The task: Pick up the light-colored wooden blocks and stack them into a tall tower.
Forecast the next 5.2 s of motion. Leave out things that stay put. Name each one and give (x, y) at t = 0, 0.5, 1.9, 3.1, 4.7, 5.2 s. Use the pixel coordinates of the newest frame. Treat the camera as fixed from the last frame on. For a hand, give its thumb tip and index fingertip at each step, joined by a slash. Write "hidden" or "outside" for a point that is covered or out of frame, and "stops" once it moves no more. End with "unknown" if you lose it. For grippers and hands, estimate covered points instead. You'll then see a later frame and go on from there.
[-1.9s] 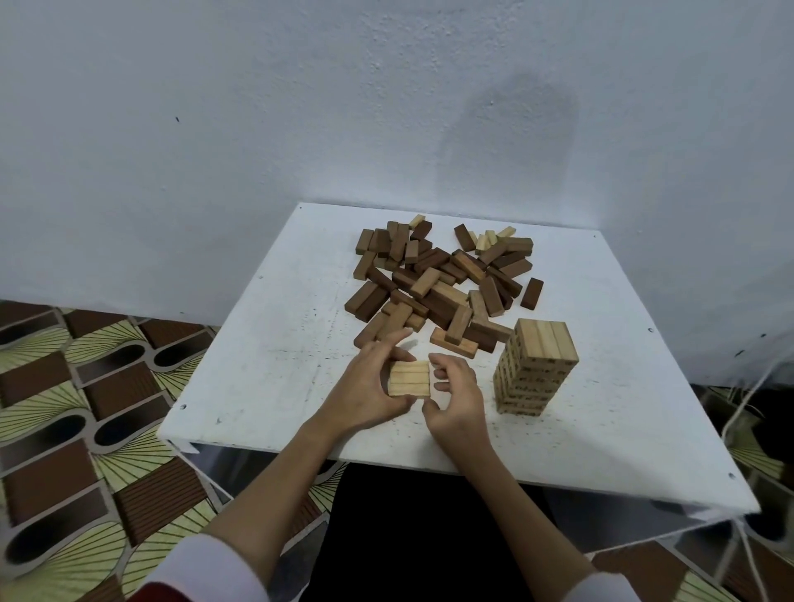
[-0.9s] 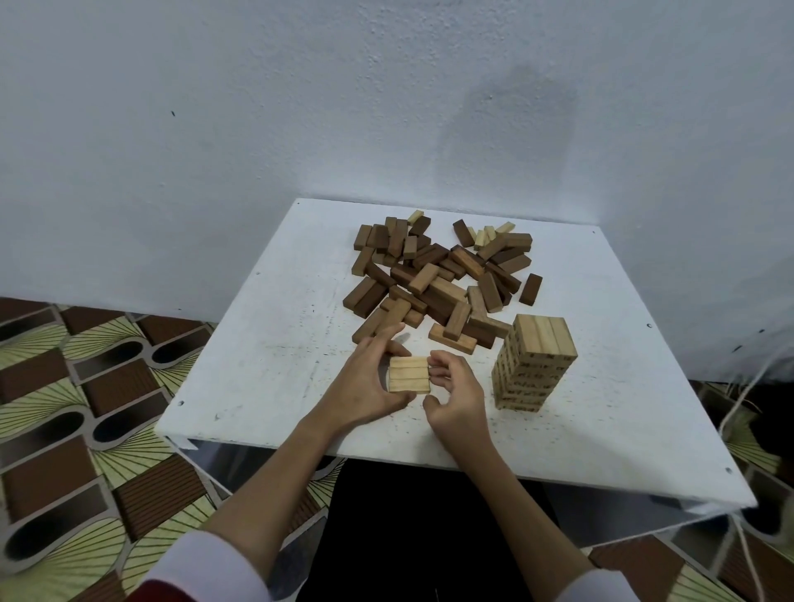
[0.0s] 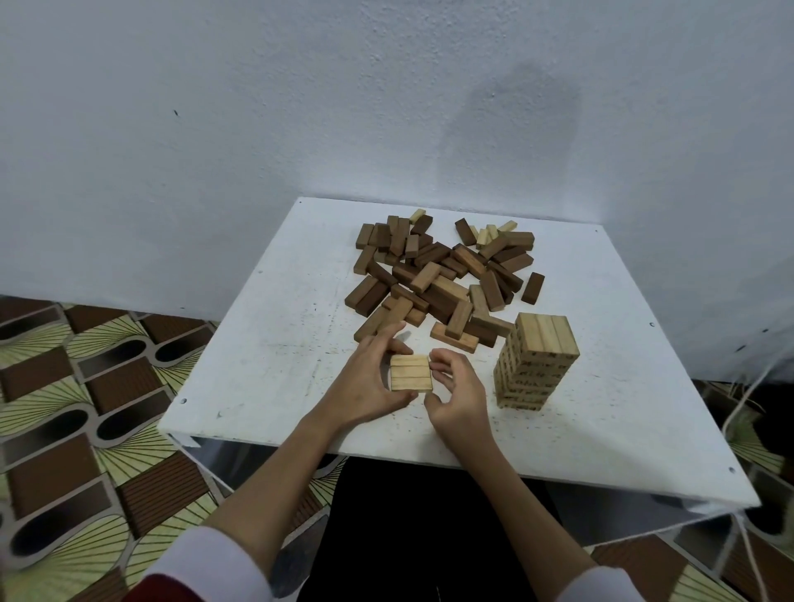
set of three light wooden blocks: (411, 372) (409, 373) (513, 298) (547, 332) stops
left hand: (418, 392)/(408, 319) (414, 393)/(401, 320) (510, 324)/(496, 220) (554, 353)/(538, 258) unknown
right hand: (427, 395)/(431, 353) (428, 396)/(430, 352) (524, 326)/(524, 253) (559, 357)/(561, 290) unknown

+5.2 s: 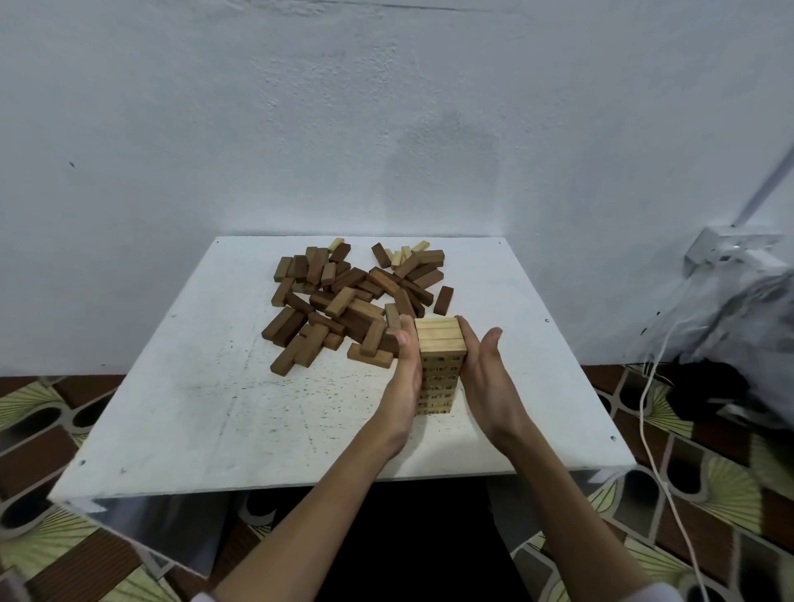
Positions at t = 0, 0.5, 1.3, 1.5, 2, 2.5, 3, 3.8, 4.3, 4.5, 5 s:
set of three light wooden blocks: (401, 256) (401, 256) (401, 256) (401, 256) (401, 256) (401, 256) (401, 256) (404, 255) (393, 262) (391, 259) (390, 233)

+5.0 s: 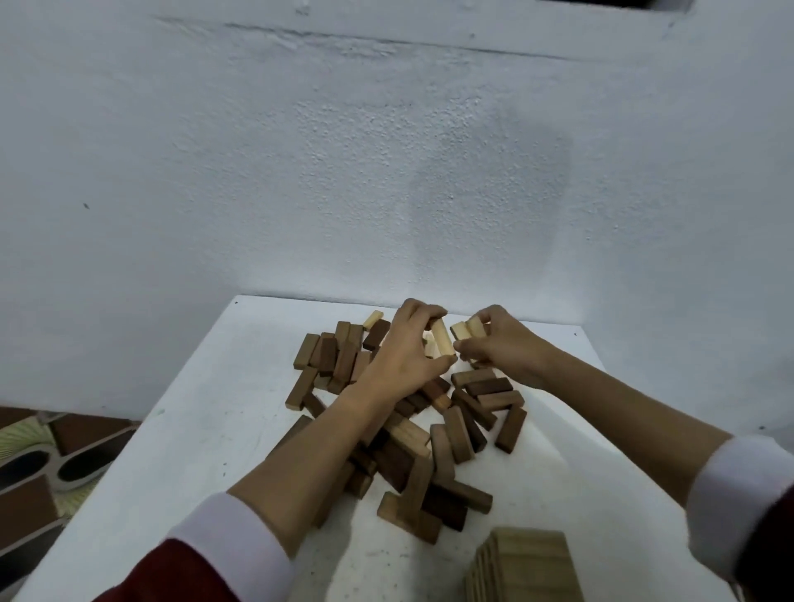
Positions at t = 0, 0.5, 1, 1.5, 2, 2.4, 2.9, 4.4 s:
set of three light wooden blocks: (449, 336) (424, 380) (318, 549) outside outside outside outside (553, 590)
left hand: (450, 355)/(443, 311) (432, 414)/(420, 345) (331, 587)/(324, 513) outside/(341, 553) outside/(340, 547) outside/(347, 553) outside/(350, 553) outside/(547, 476)
right hand: (454, 346)/(465, 326) (409, 381)/(421, 378) (328, 499)/(331, 508) (362, 579)/(384, 545) outside/(365, 566) outside/(360, 545) outside/(359, 545) outside/(546, 493)

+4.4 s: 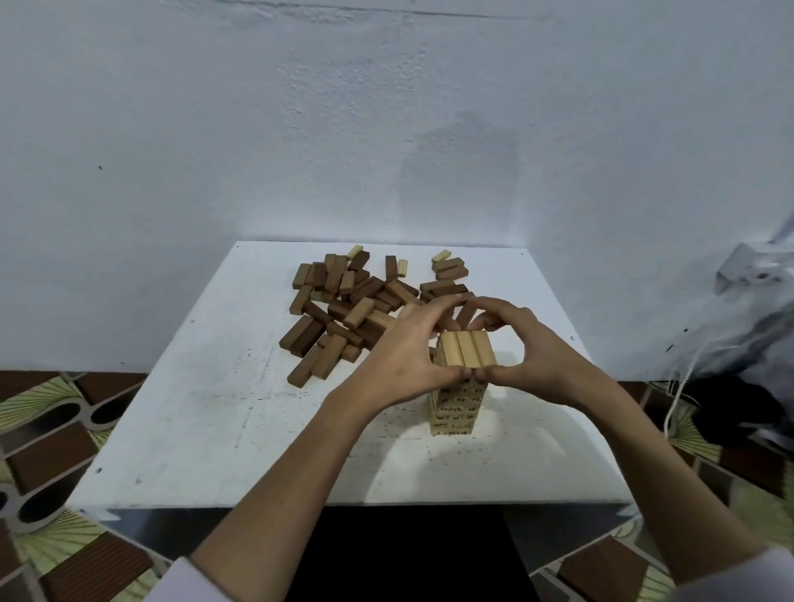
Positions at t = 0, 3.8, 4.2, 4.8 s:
right hand: (472, 370)/(464, 299) (463, 367)/(483, 322) (461, 367)/(481, 324) (484, 357)/(491, 319)

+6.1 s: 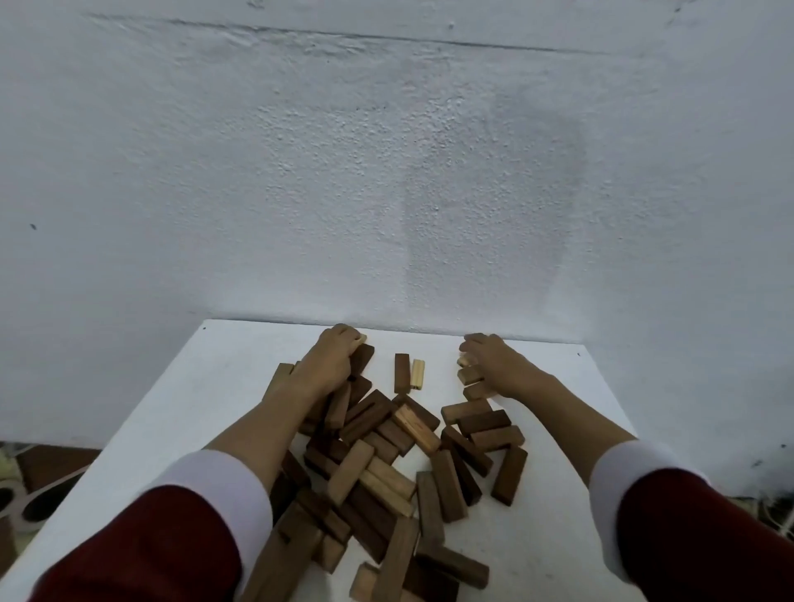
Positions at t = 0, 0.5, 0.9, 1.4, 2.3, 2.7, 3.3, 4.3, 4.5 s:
set of three light wooden blocks: (360, 339) (363, 342) (367, 336) (373, 326) outside outside outside outside outside
left hand: (338, 356)/(356, 339) (347, 347)/(351, 353) (351, 346)/(349, 345) (387, 347)/(377, 294) outside/(299, 528) outside outside/(285, 595) outside outside
right hand: (478, 379)/(468, 358) (448, 356)/(452, 354) (429, 378)/(420, 373) (432, 345)/(452, 351) outside outside outside outside outside

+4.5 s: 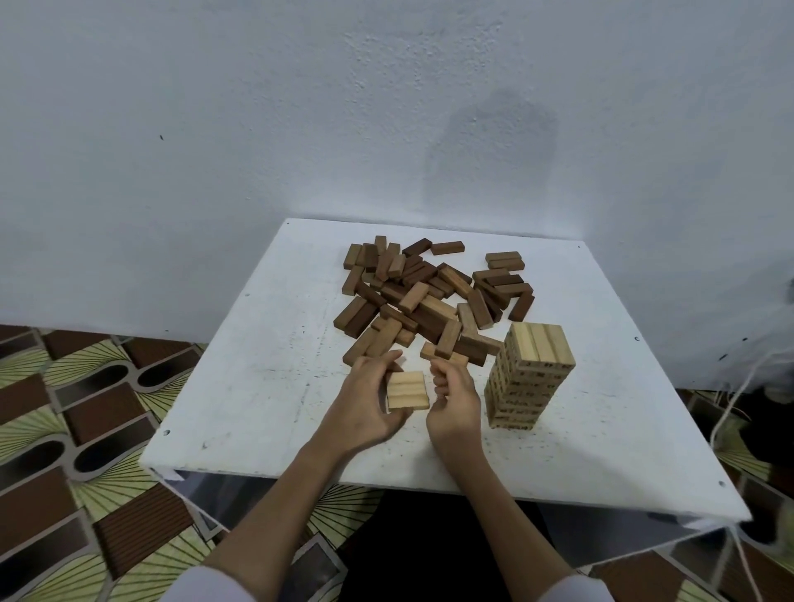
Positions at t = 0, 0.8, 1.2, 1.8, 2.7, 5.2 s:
set of three light wooden blocks: (407, 390) (407, 390) (407, 391) (403, 386) (535, 312) (553, 339)
left hand: (414, 406)/(403, 346) (410, 406)/(403, 347) (412, 409)/(404, 348) (407, 402)/(395, 345) (544, 339)/(532, 248) (531, 335)/(519, 309)
right hand: (446, 406)/(430, 360) (435, 399)/(427, 370) (434, 399)/(424, 370) (435, 386)/(430, 367) (549, 340)/(551, 268) (590, 337)/(559, 318)

